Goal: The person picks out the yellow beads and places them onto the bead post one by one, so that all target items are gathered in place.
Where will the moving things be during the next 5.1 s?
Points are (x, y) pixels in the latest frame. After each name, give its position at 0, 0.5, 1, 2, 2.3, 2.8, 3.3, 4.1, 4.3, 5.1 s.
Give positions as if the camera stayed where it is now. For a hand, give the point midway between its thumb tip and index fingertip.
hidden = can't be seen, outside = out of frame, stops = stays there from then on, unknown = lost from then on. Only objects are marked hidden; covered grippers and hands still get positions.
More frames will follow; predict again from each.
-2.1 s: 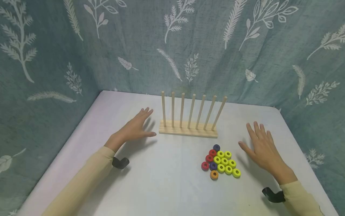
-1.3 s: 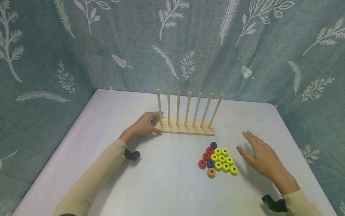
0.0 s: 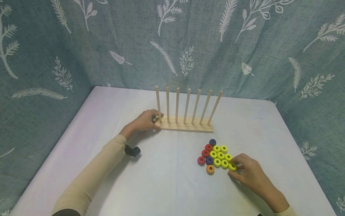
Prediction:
yellow bead: (232, 167) (233, 167) (234, 165) (238, 149) (241, 141) (242, 129) (239, 117) (227, 97) (225, 95) (223, 91)
right hand: (224, 168) (223, 167) (225, 166) (229, 150) (233, 142) (233, 130) (231, 117) (218, 99) (217, 96) (214, 92)

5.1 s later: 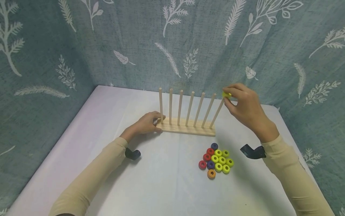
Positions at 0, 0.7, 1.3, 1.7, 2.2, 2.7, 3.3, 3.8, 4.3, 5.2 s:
yellow bead: (227, 95) (224, 99) (211, 127) stops
right hand: (219, 95) (217, 97) (221, 101) (229, 115) (230, 132) (228, 145) (225, 157) (224, 161) (224, 161) (226, 159)

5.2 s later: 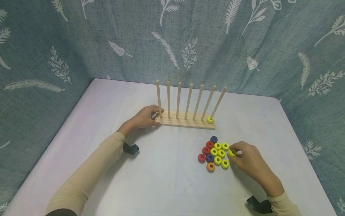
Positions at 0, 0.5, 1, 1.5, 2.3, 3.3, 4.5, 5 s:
yellow bead: (232, 153) (237, 145) (238, 138) (239, 130) (238, 113) (236, 93) (225, 87) (210, 117)
right hand: (225, 153) (230, 145) (232, 139) (233, 131) (231, 116) (230, 95) (220, 88) (219, 90)

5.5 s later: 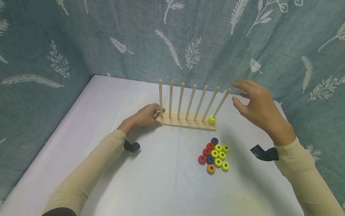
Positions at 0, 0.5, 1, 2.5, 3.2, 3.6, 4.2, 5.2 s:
yellow bead: (226, 149) (226, 149) (226, 149) (226, 149) (226, 148) (226, 148) (227, 148) (235, 139)
right hand: (228, 92) (238, 99) (241, 112) (224, 144) (221, 148) (220, 148) (220, 148) (227, 140)

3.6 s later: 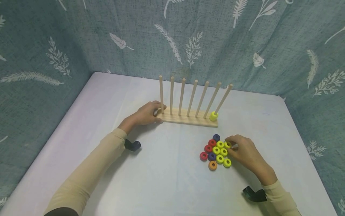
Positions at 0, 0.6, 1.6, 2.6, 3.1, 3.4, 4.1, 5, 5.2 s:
yellow bead: (227, 145) (229, 145) (236, 136) (245, 117) (246, 106) (245, 100) (239, 84) (231, 87) (215, 112)
right hand: (221, 145) (222, 146) (229, 137) (238, 117) (238, 107) (238, 102) (232, 86) (222, 88) (222, 88)

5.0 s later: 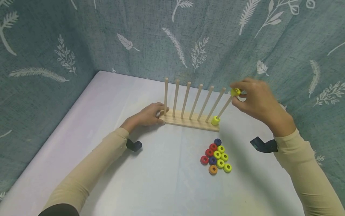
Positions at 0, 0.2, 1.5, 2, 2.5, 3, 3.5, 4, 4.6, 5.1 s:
yellow bead: (236, 92) (219, 116) stops
yellow bead: (227, 168) (227, 168) (227, 168) (227, 168) (227, 168) (229, 167) (229, 167) (229, 167) (232, 162) (240, 153)
right hand: (227, 92) (227, 93) (246, 106) (238, 132) (225, 154) (221, 163) (220, 166) (220, 166) (224, 162) (232, 152)

